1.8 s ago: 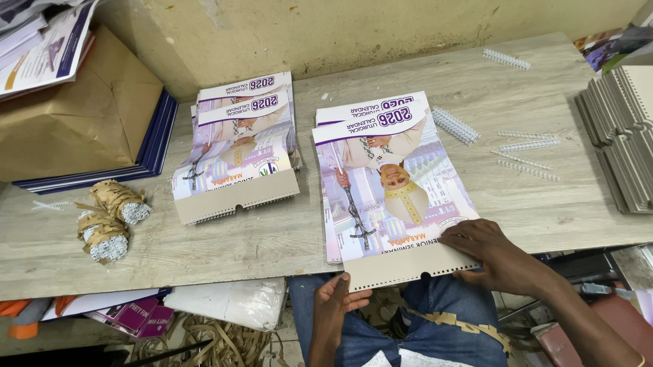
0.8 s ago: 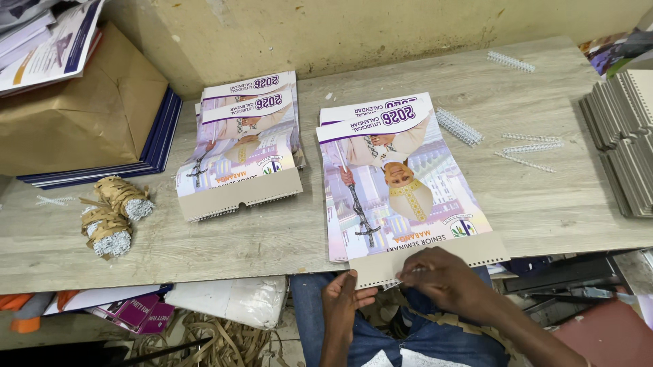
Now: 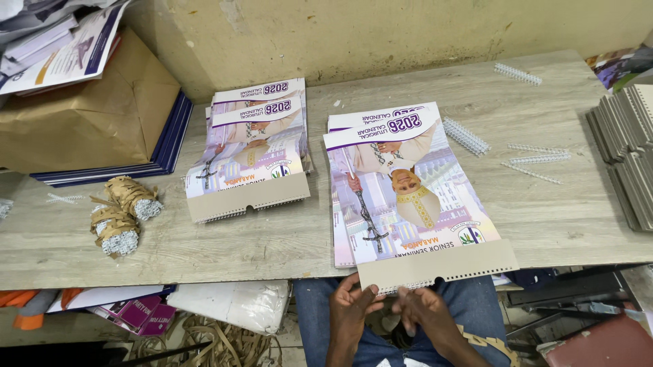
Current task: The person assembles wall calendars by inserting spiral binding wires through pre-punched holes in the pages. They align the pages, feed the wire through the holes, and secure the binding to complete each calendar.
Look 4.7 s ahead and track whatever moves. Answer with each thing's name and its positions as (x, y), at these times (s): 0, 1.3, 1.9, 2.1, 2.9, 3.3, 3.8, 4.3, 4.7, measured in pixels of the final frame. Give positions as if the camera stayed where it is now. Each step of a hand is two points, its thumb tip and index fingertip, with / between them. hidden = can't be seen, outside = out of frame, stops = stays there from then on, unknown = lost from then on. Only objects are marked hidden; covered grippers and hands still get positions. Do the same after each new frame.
2026 liturgical calendar: (412, 200) (405, 200) (399, 199) (396, 199) (400, 197) (396, 196) (391, 196) (407, 208) (246, 132)
punched cardboard strip: (437, 268) (430, 264) (415, 268) (410, 267) (414, 266) (407, 265) (401, 266) (417, 281) (261, 220)
white binding wire: (400, 288) (396, 288) (379, 288) (370, 286) (374, 285) (367, 283) (362, 284) (372, 301) (214, 250)
white binding wire: (531, 173) (531, 173) (514, 182) (474, 259) (460, 284) (451, 277) (444, 277) (462, 295) (310, 233)
left hand: (377, 292)/(369, 279) (383, 289)/(369, 288) (370, 284)/(368, 292) (402, 282)/(402, 289) (422, 283)/(425, 288) (419, 283)/(421, 287) (415, 281)/(420, 291) (370, 295)/(367, 314) (209, 245)/(217, 242)
right hand: (403, 297)/(407, 318) (417, 279)/(418, 321) (507, 210)/(511, 222) (466, 265)/(462, 276) (436, 287)/(452, 283) (439, 285)/(435, 288) (464, 276)/(463, 278) (462, 289)/(447, 318) (315, 226)/(301, 257)

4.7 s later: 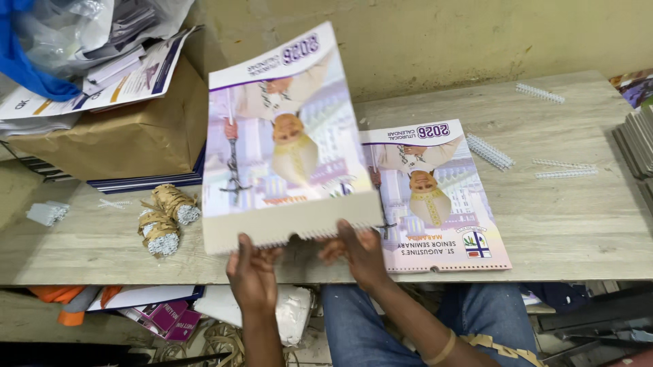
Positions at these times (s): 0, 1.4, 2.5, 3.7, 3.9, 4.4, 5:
2026 liturgical calendar: (284, 143) (280, 175) stops
punched cardboard strip: (293, 222) (277, 213) stops
white binding wire: (250, 248) (252, 230) stops
white binding wire: (339, 234) (306, 219) stops
2026 liturgical calendar: (434, 196) (427, 190) (426, 229) (429, 216) (427, 215) (431, 215) (434, 213)
punched cardboard strip: hidden hidden outside (439, 288) (448, 286) (453, 289) (453, 289)
white binding wire: (566, 173) (566, 173) (566, 173) (566, 173) (566, 173) (546, 173) (535, 204)
white binding wire: hidden hidden hidden hidden (558, 164) (565, 164) (576, 165)
white binding wire: (564, 164) (564, 164) (564, 164) (564, 164) (564, 164) (583, 154) (608, 142)
left hand: (246, 244)/(251, 243) (452, 264)/(443, 265) (374, 305)/(376, 303) (374, 302)/(378, 301) (373, 302)/(378, 303) (375, 307)/(379, 306) (377, 307)/(379, 307)
right hand: (343, 229)/(329, 258) (421, 352)/(401, 336) outside (484, 311)/(472, 271) (507, 247)/(500, 227) (556, 182)/(550, 176) (587, 175)/(580, 167)

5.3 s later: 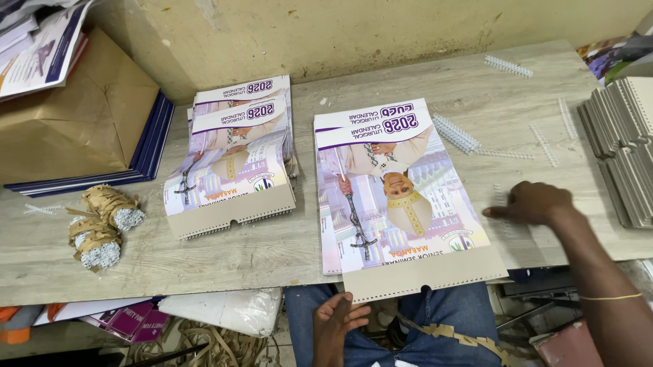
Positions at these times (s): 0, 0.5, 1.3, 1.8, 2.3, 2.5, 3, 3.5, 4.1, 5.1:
2026 liturgical calendar: (401, 202) (403, 195) (401, 195) (400, 199) (395, 200) (396, 201) (395, 203) (396, 204) (396, 200) (411, 217)
punched cardboard strip: (424, 274) (432, 266) (430, 267) (428, 267) (418, 271) (415, 275) (413, 277) (414, 275) (413, 273) (426, 294)
white binding wire: (502, 204) (392, 290) (395, 289) (391, 289) (381, 290) (377, 294) (371, 295) (374, 295) (374, 294) (378, 311)
white binding wire: (507, 154) (507, 154) (507, 154) (507, 154) (507, 154) (491, 166) (445, 296) (441, 291) (455, 286) (467, 314)
left hand: (347, 301)/(351, 297) (359, 294)/(364, 293) (370, 298)/(369, 296) (370, 296)/(367, 288) (366, 292)/(373, 299) (360, 292)/(368, 298) (415, 285)/(425, 294) (426, 291)/(428, 296) (423, 289)/(425, 296) (380, 304)/(377, 323)
right hand: (492, 209)/(520, 219) (413, 305)/(393, 297) (397, 302)/(400, 312) (418, 278)/(423, 313) (491, 154)/(499, 138) (499, 172)/(502, 178) (449, 300)/(441, 295) (442, 296)/(442, 291) (442, 289)/(437, 303) (473, 303)/(464, 325)

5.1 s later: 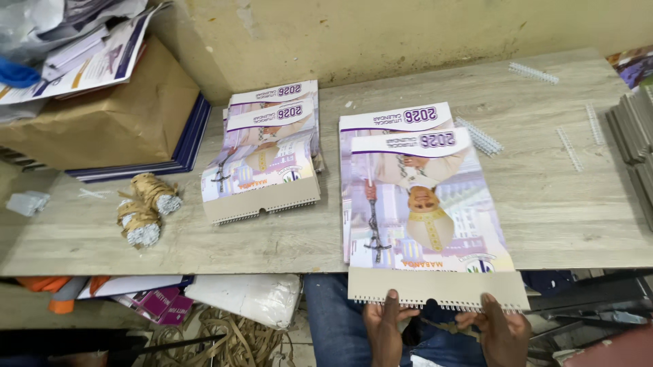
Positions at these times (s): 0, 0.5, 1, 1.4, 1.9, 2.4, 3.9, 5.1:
2026 liturgical calendar: (426, 214) (246, 126) (254, 162) stops
punched cardboard strip: (438, 288) (253, 194) (250, 204) stops
white binding wire: (390, 303) (214, 215) (224, 220) stops
white binding wire: (477, 308) (292, 205) (281, 210) stops
2026 liturgical calendar: (394, 119) (394, 119) (394, 119) (394, 119) (394, 119) (394, 119) (402, 177) (408, 205)
left hand: (392, 294)/(388, 313) (216, 211)/(216, 231) (239, 217)/(243, 243) (301, 218)/(298, 219) (269, 224)/(255, 216) (430, 272)/(420, 244) (410, 230)/(412, 239) (364, 277)/(367, 274)
right hand: (484, 302)/(474, 323) (310, 203)/(309, 222) (296, 216)/(292, 225) (361, 331)/(361, 344) (373, 316)/(364, 324) (397, 324)/(389, 330) (434, 243)/(432, 238) (647, 175)/outside

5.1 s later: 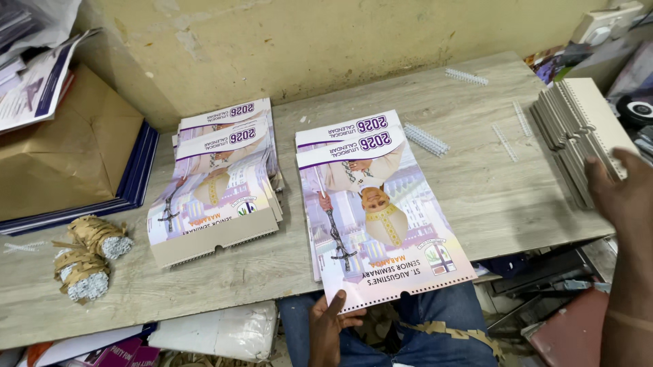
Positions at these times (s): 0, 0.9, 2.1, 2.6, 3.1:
white binding wire: (504, 142) (504, 142) (449, 159) (370, 297) (365, 301)
2026 liturgical calendar: (377, 216) (380, 211) (384, 208) stops
punched cardboard strip: (597, 120) (407, 276) (413, 274) stops
left hand: (344, 296)/(346, 292) (330, 297)/(346, 293) (341, 299)/(345, 297) stops
right hand: (578, 165)/(592, 177) (454, 293)/(436, 252) (459, 181)/(456, 182) (379, 310)/(364, 302) (380, 313)/(364, 308)

